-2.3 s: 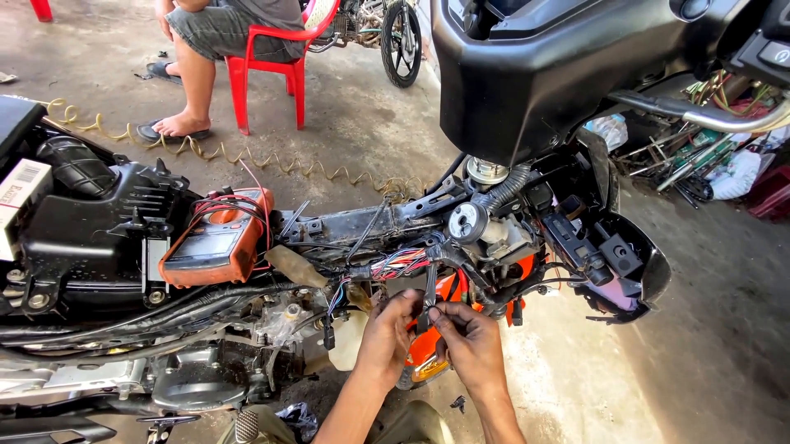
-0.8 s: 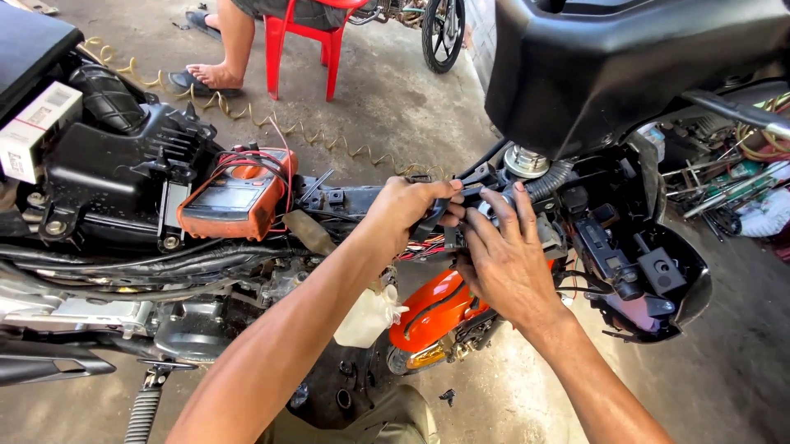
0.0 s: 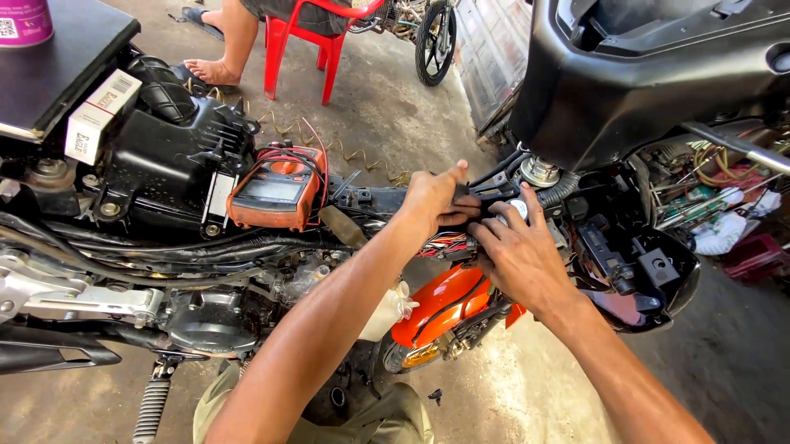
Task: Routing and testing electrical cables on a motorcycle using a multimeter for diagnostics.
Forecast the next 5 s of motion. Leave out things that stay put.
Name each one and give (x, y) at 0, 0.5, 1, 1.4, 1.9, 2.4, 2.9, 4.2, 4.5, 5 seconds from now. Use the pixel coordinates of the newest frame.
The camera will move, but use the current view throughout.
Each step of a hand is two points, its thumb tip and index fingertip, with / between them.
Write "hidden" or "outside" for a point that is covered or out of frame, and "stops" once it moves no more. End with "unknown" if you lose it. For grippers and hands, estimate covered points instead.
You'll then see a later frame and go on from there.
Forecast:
black electrical tape roll: (459, 201) (460, 210) (462, 274) (457, 268) (459, 299) (470, 303) (462, 209) (451, 276) (451, 272) (457, 281)
left hand: (462, 160)/(452, 185) (454, 290)/(456, 276) (481, 272)/(486, 274) (479, 256)/(481, 266) (481, 288)/(481, 292) (497, 294)/(477, 324) (473, 193)/(463, 202) (465, 280)/(461, 251) (476, 270)/(476, 273) (474, 276)/(477, 276)
right hand: (484, 254)/(475, 230) (480, 264)/(483, 252) (478, 274)/(489, 251) (493, 269)/(486, 235) (495, 270)/(489, 239) (487, 266)/(490, 238) (482, 247)/(489, 238) (481, 268)/(482, 252) (487, 266)/(489, 252) (490, 266)/(484, 249)

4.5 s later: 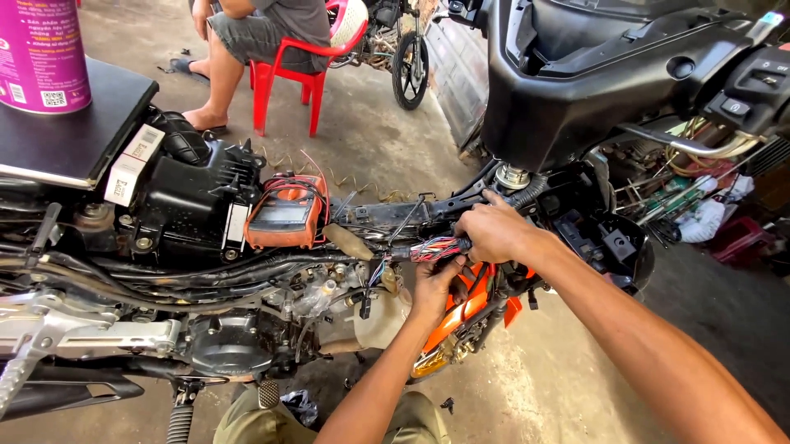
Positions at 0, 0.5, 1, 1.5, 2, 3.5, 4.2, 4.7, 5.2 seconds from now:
black electrical tape roll: (443, 264) (453, 270) (450, 284) (449, 215) (438, 206) hidden hidden hidden hidden
left hand: (464, 260)/(465, 263) (463, 264)/(466, 265) (465, 275)/(467, 293) (454, 206)/(453, 217) (446, 194)/(442, 215) (451, 253)/(453, 256) (444, 253)/(432, 243) (441, 252)/(433, 240) (431, 256)/(428, 243)
right hand: (473, 253)/(474, 242) (476, 253)/(469, 239) (466, 245)/(458, 233) (466, 243)/(464, 233) (462, 243)/(452, 228) (472, 253)/(460, 233) (454, 251)/(460, 238) (454, 248)/(460, 235) (451, 240)/(457, 233)

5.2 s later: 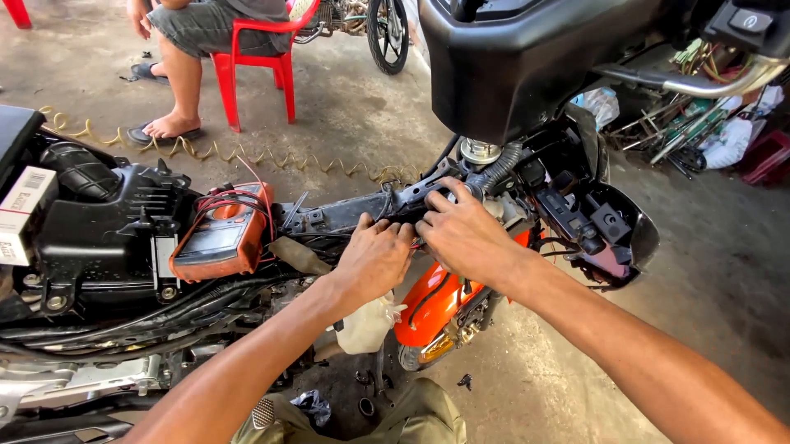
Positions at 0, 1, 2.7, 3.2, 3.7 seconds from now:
left hand: (407, 258)/(402, 244) (415, 249)/(403, 242) (449, 258)/(425, 245) outside outside
right hand: (423, 240)/(430, 231) (432, 239)/(435, 230) (434, 252)/(443, 239) unknown

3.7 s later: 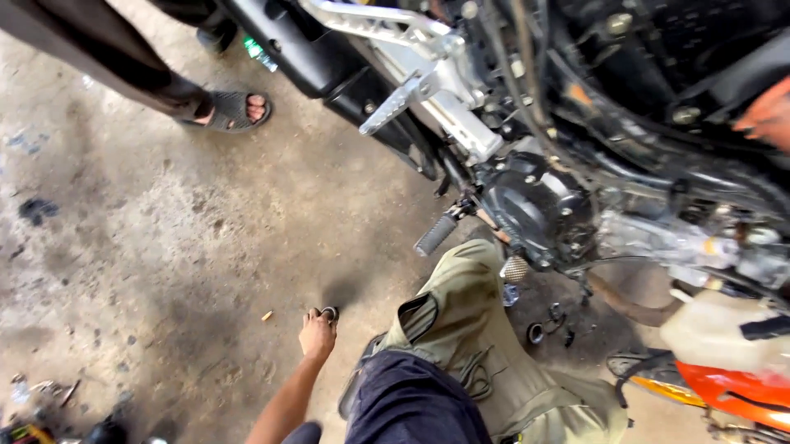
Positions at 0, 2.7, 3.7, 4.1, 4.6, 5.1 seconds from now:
black electrical tape roll: (328, 316) hidden outside outside outside outside
left hand: (340, 325)/(333, 317) (386, 286)/(386, 271) outside outside outside outside

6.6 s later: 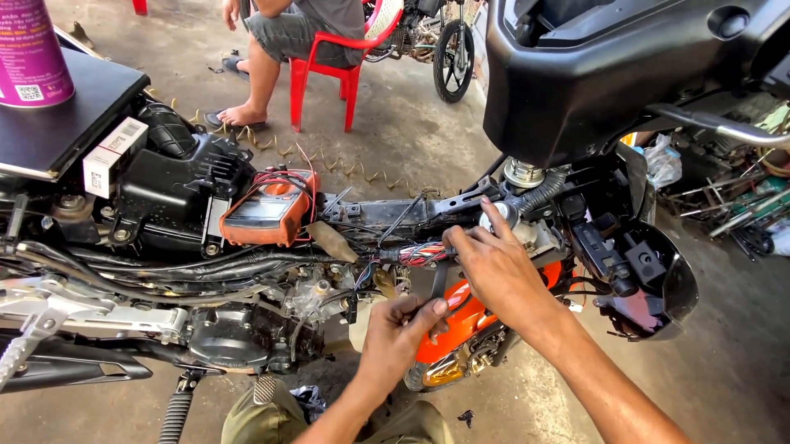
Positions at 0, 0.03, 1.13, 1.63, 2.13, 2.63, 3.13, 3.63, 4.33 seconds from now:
black electrical tape roll: (422, 313) (420, 303) (419, 198) (441, 251) (439, 283) (430, 308) (426, 294) (431, 313) (425, 348)
left hand: (445, 303)/(447, 322) (446, 293)/(446, 314) (433, 154)/(433, 186) (412, 295)/(420, 282) (461, 280)/(464, 280) (455, 301)/(445, 304) (456, 290)/(442, 278) (455, 308)/(456, 315) (440, 333)/(450, 343)
right hand: (479, 260)/(452, 245) (478, 261)/(452, 246) (454, 262)/(448, 244) (456, 271)/(459, 261) (454, 275)/(460, 260) (464, 267)/(457, 248) (467, 268)/(455, 247) (465, 268)/(462, 243) (458, 261)/(456, 241)

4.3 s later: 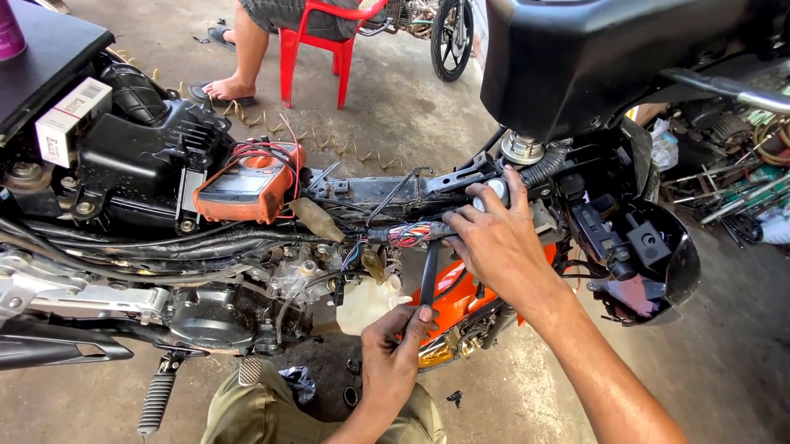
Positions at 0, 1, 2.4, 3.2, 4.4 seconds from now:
black electrical tape roll: (411, 328) (420, 179) (424, 274) (422, 303) (420, 203)
left hand: (427, 312)/(438, 323) (432, 159)/(431, 177) (451, 269)/(447, 264) (437, 290)/(445, 294) (424, 185)/(429, 194)
right hand: (448, 238)/(447, 217) (440, 247)/(439, 231) (437, 257)/(440, 236) (429, 250)/(430, 224) (435, 239)/(429, 223)

